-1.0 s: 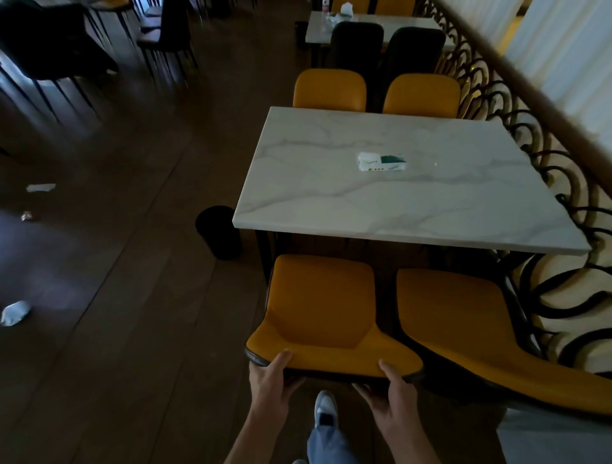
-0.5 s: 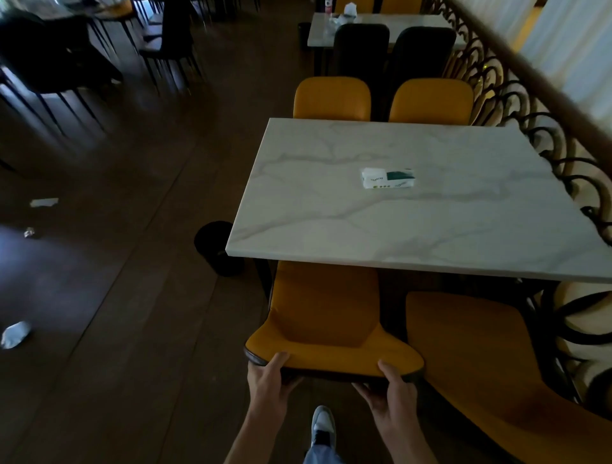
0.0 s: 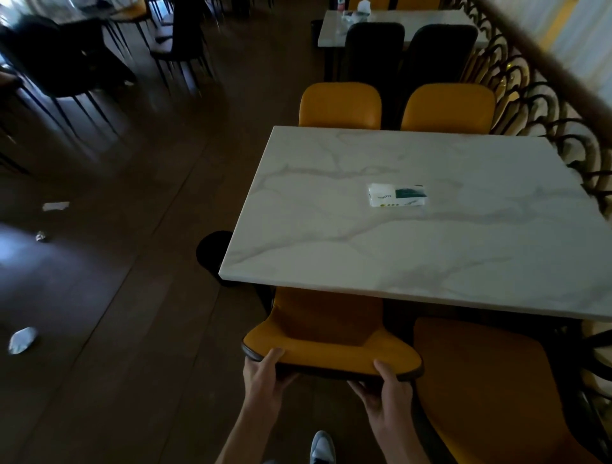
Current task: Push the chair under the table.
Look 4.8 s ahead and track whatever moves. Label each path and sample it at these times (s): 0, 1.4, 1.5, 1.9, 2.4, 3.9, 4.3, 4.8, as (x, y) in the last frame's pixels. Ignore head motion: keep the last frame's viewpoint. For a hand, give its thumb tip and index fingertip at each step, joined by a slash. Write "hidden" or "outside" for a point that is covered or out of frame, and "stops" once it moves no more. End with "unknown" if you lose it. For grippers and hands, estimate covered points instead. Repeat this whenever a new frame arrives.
orange chair with dark back: (330, 333) (328, 309) (328, 309) (320, 315) stops
left hand: (285, 349)/(268, 343) (287, 299)/(275, 301) (287, 299)/(274, 300) (293, 302)/(256, 275) (284, 300)/(245, 246) outside outside outside
right hand: (370, 360)/(378, 357) (366, 308)/(364, 311) (367, 308)/(367, 314) (377, 305)/(415, 299) (343, 304)/(380, 252) outside outside outside

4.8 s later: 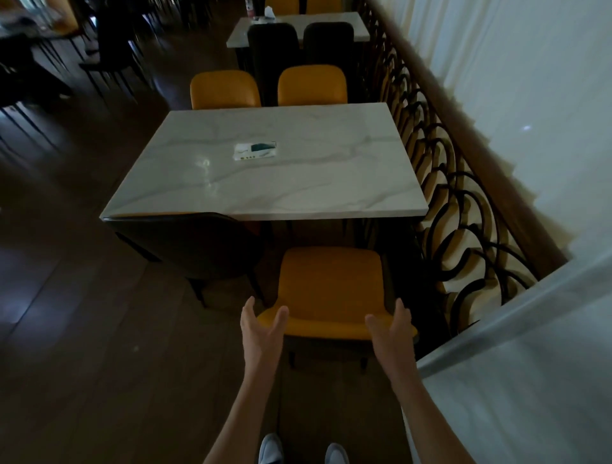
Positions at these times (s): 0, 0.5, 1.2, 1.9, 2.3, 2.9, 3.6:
orange chair with dark back: (333, 304) (334, 306) (332, 309) (336, 287) (334, 279) (335, 265) (336, 259)
left hand: (286, 304)/(250, 295) (292, 318)/(273, 333) (298, 322)/(283, 322) (313, 290)/(301, 292) (307, 266)/(293, 269) (306, 230)/(293, 234) (309, 211)/(298, 217)
right hand: (365, 314)/(397, 296) (370, 328)/(384, 333) (370, 328)/(384, 322) (381, 289)/(387, 284) (371, 263)/(380, 260) (365, 228)/(370, 225) (365, 208)/(368, 208)

